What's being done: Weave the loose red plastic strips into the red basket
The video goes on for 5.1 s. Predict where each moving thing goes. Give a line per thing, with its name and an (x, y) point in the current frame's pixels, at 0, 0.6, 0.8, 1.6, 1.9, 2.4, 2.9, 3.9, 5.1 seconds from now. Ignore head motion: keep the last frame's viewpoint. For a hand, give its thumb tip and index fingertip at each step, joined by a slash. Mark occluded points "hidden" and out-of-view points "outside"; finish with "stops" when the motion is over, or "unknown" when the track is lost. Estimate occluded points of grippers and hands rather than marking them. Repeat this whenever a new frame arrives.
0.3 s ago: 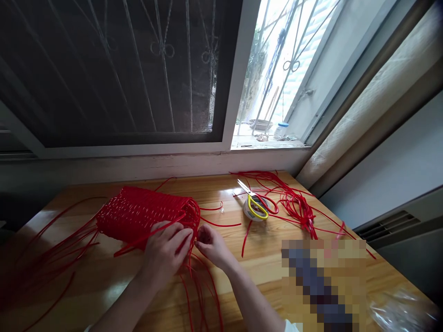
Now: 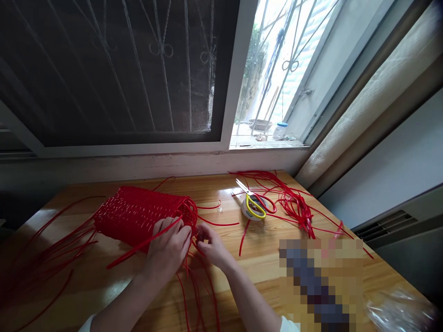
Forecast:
red woven plastic basket: (144, 217) (145, 216) (145, 216) (144, 216) (144, 214) (150, 216) (152, 222) (152, 215) (154, 212)
left hand: (187, 230)/(190, 232) (182, 235)/(187, 228) (182, 235)/(187, 229) (171, 238)/(177, 239) (168, 234)/(173, 242) (180, 231)/(184, 232) (165, 279)/(168, 264) (159, 250)/(163, 244) (154, 245)/(158, 243)
right hand: (198, 244)/(194, 236) (202, 226)/(203, 227) (197, 226)/(199, 228) (201, 227)/(198, 220) (188, 232)/(185, 228) (188, 246)/(186, 240) (190, 255)/(181, 246) (166, 244)/(171, 242) (168, 243)/(176, 245)

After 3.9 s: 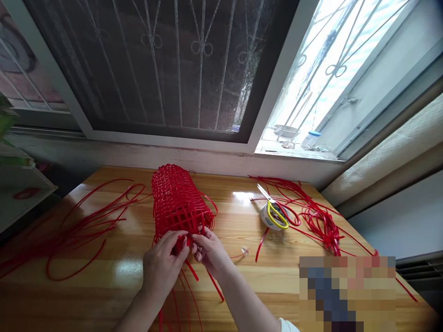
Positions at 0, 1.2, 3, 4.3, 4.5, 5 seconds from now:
left hand: (184, 239)/(187, 234) (180, 233)/(182, 232) (176, 240)/(178, 234) (181, 228)/(180, 221) (178, 229)/(178, 222) (179, 233)/(181, 221)
right hand: (191, 234)/(193, 234) (193, 234)/(198, 238) (200, 231)/(201, 228) (191, 243)/(188, 242) stops

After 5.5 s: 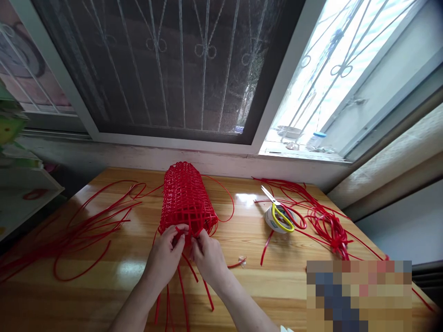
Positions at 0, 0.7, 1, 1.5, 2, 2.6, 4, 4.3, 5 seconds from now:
left hand: (183, 233)/(189, 228) (185, 233)/(188, 229) (178, 236)/(183, 233) (179, 234)/(182, 231) (177, 239)/(180, 235) (181, 232)/(185, 217) (181, 239)/(183, 233) (179, 235)/(181, 234) (178, 239)/(183, 231)
right hand: (195, 239)/(190, 241) (193, 239)/(192, 240) (194, 238)/(190, 239) (198, 240)/(194, 233) (190, 243)/(183, 237) (185, 249)/(181, 248) (189, 247)/(183, 245) (188, 244)/(184, 245) (191, 240)/(187, 242)

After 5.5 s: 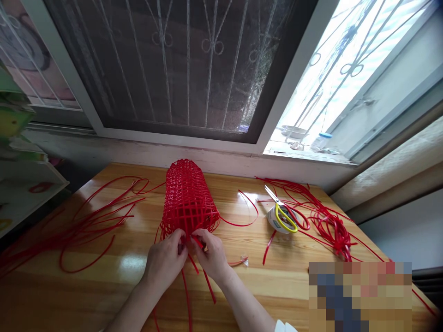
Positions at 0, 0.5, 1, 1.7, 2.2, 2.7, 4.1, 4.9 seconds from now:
left hand: (181, 243)/(185, 241) (174, 235)/(171, 227) (172, 226)/(158, 209) (178, 217)/(164, 200) (173, 216)/(166, 200) (170, 217)/(164, 203) (177, 263)/(191, 252) (167, 229)/(162, 224)
right hand: (195, 241)/(191, 238) (202, 242)/(203, 239) (212, 239)/(210, 240) (206, 243)/(204, 243) (242, 225)/(247, 216) (209, 244)/(210, 254) (208, 237)/(213, 246) (200, 230)/(199, 233)

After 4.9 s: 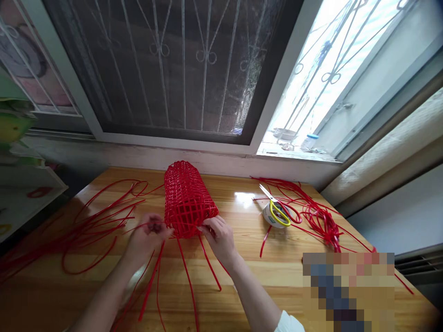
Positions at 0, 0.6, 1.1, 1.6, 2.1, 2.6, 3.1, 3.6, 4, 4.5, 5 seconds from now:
left hand: (170, 226)/(164, 222) (176, 226)/(175, 227) (173, 220)/(162, 226) (155, 223)/(154, 225) (95, 221)/(99, 234) (195, 269)/(193, 286) (204, 237)/(206, 231) (187, 224)/(190, 219) (181, 221)/(182, 213) (191, 227)/(189, 224) (176, 227)/(173, 232)
right hand: (201, 226)/(200, 229) (200, 230)/(203, 234) (197, 218)/(201, 225) (191, 218)/(196, 224) (200, 233)/(196, 220) (184, 304)/(181, 268) (223, 224)/(218, 223) (217, 222)/(209, 222) (210, 228)/(206, 225) (204, 228)/(203, 229) (215, 235)/(211, 236)

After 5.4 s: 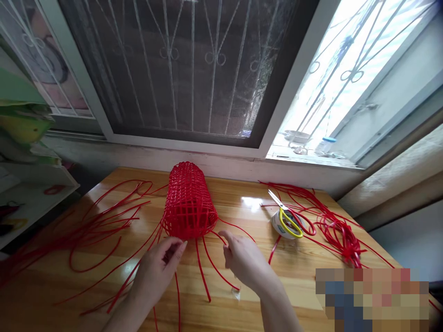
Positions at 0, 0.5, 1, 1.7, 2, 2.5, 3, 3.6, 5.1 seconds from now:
red woven plastic basket: (189, 201) (187, 201) (180, 202) (181, 202) (180, 202) (181, 202) (182, 202) (183, 201) hidden
left hand: (184, 245)/(185, 245) (197, 238)/(197, 225) (206, 245)/(180, 223) (204, 246)/(184, 224) (206, 243)/(184, 225) (200, 241)/(188, 227) (198, 242)/(190, 231) (200, 242)/(192, 231) unknown
right hand: (228, 247)/(217, 239) (237, 236)/(238, 243) (225, 243)/(231, 249) (222, 246)/(225, 249) (219, 258)/(220, 259) (219, 258)/(222, 260) (215, 257)/(216, 259) (214, 235)/(217, 239) (217, 227)/(212, 231)

